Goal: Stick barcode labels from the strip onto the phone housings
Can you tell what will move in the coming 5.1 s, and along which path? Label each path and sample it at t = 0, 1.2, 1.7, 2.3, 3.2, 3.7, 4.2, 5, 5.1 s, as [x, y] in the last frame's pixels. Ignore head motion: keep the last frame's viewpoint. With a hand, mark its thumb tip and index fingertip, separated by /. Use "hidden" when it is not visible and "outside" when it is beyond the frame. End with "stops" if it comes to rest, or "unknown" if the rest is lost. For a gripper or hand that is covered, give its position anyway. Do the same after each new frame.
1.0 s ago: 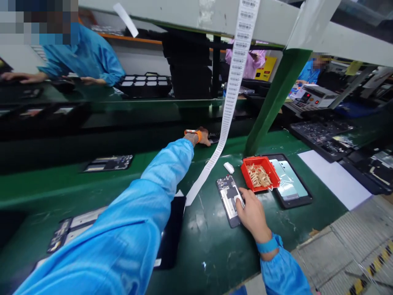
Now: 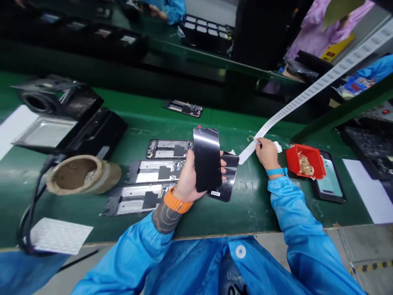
black phone housing: [207, 158] [214, 153] [213, 153] [214, 152] [227, 177] [204, 96] [196, 66] stops
black phone housing: [184, 107] [184, 107] [184, 107] [184, 107] [184, 107] [184, 107] [184, 107] [235, 169] [234, 171]
long white barcode label strip: [301, 99] [293, 109] stops
left hand: [189, 147]/[222, 153] [201, 145]/[222, 149] [201, 148]/[223, 151] [204, 143]/[208, 150] [212, 159]/[211, 158] unknown
right hand: [258, 144]/[255, 141] [220, 181]/[218, 182] [216, 180]/[216, 183] [224, 168]/[223, 162] [241, 167]/[235, 161] unknown

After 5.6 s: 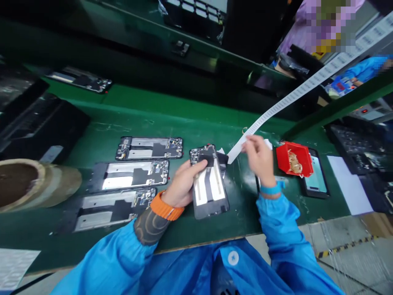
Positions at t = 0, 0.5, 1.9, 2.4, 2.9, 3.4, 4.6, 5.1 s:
black phone housing: [208, 181] [203, 172] [182, 166] [188, 164] [204, 159] [208, 175] [208, 178] [209, 180]
long white barcode label strip: [292, 97] [291, 90] [272, 116] stops
small white barcode label: hidden hidden [182, 205] [174, 212] hidden hidden hidden hidden
left hand: [208, 161]/[210, 159] [193, 151]/[210, 153] [179, 153]/[192, 150] [184, 152]/[197, 152] [180, 142]/[186, 148] [206, 173]/[214, 158] unknown
right hand: [244, 141]/[239, 139] [250, 138]/[248, 133] [185, 200]/[188, 200] [181, 208]/[185, 207] [205, 174]/[210, 171] [210, 163]/[222, 174] [213, 172]/[209, 175] [212, 171]/[213, 176]

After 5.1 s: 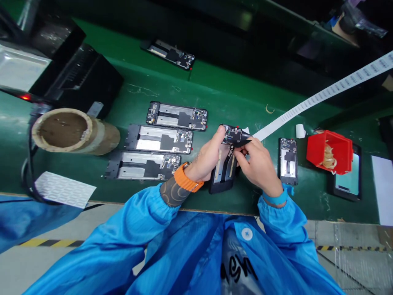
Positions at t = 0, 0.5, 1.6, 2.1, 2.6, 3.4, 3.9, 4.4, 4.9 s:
black phone housing: [226, 159] [224, 154] [229, 159] [231, 159] [210, 155] [227, 160] [221, 147] [216, 141] [228, 165]
left hand: [223, 126]/[240, 127] [207, 118]/[235, 128] [216, 125]/[232, 129] [222, 129]/[239, 139] [214, 126]/[239, 129] [221, 131]/[239, 139] [192, 118]/[227, 124] [199, 116]/[231, 113] [238, 161]/[237, 160]
right hand: [236, 149]/[236, 154] [239, 159]/[240, 164] [226, 157]/[222, 162] [227, 159]/[224, 166] [230, 167]/[227, 174] [228, 155]/[225, 161] [346, 156]/[340, 160] [301, 148]/[307, 134] [267, 154]/[260, 151]

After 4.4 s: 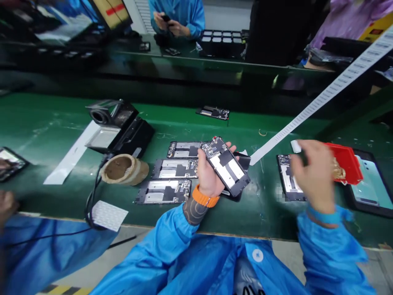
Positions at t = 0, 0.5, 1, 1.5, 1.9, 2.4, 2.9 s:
black phone housing: [225, 166] [243, 186] [215, 116] [196, 69] stops
black phone housing: [213, 112] [213, 112] [213, 112] [213, 112] [226, 110] [237, 172] [229, 172]
left hand: [201, 146]/[224, 140] [231, 175]/[234, 177] unknown
right hand: [290, 159]/[292, 146] [260, 169]/[255, 167] [282, 154]/[277, 154] [284, 154]/[280, 153] [273, 157]/[270, 158] [236, 159]/[237, 150] [235, 167]/[235, 157]

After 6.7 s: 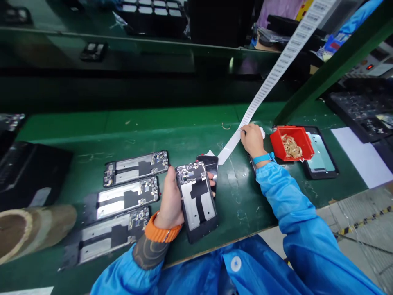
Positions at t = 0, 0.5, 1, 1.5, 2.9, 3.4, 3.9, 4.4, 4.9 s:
black phone housing: [197, 201] [205, 182] [194, 182] [184, 182] [176, 109] [162, 89] [134, 51] stops
long white barcode label strip: [265, 88] [268, 88] [276, 75] [276, 75] [276, 75] [276, 75] [276, 75] [276, 75] [258, 64]
small white barcode label: hidden hidden [194, 197] [162, 244] hidden hidden hidden hidden hidden
left hand: [174, 165]/[209, 171] [162, 161]/[192, 164] unknown
right hand: [243, 131]/[239, 131] [243, 133]/[242, 133] [192, 198]/[194, 196] [166, 235]/[172, 234] [258, 143]/[254, 139] [292, 137]/[289, 135] [287, 148]/[281, 147] [227, 154]/[225, 152] [227, 159]/[224, 150]

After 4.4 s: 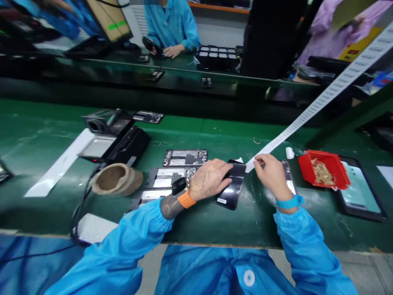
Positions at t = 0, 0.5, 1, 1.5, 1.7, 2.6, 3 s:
long white barcode label strip: [310, 111] [295, 95] [274, 108] [291, 107] [310, 114] [281, 115] [277, 118]
left hand: [229, 179]/[230, 166] [249, 160]/[250, 153] [252, 174]/[256, 156] [267, 162]/[265, 172] [263, 172]/[271, 165] [255, 173]/[262, 161] [251, 173]/[256, 155]
right hand: [256, 162]/[253, 161] [254, 169]/[251, 160] [259, 183]/[261, 188] [279, 159]/[269, 157] [276, 166]/[266, 166] [255, 169]/[252, 159] [252, 172]/[249, 164]

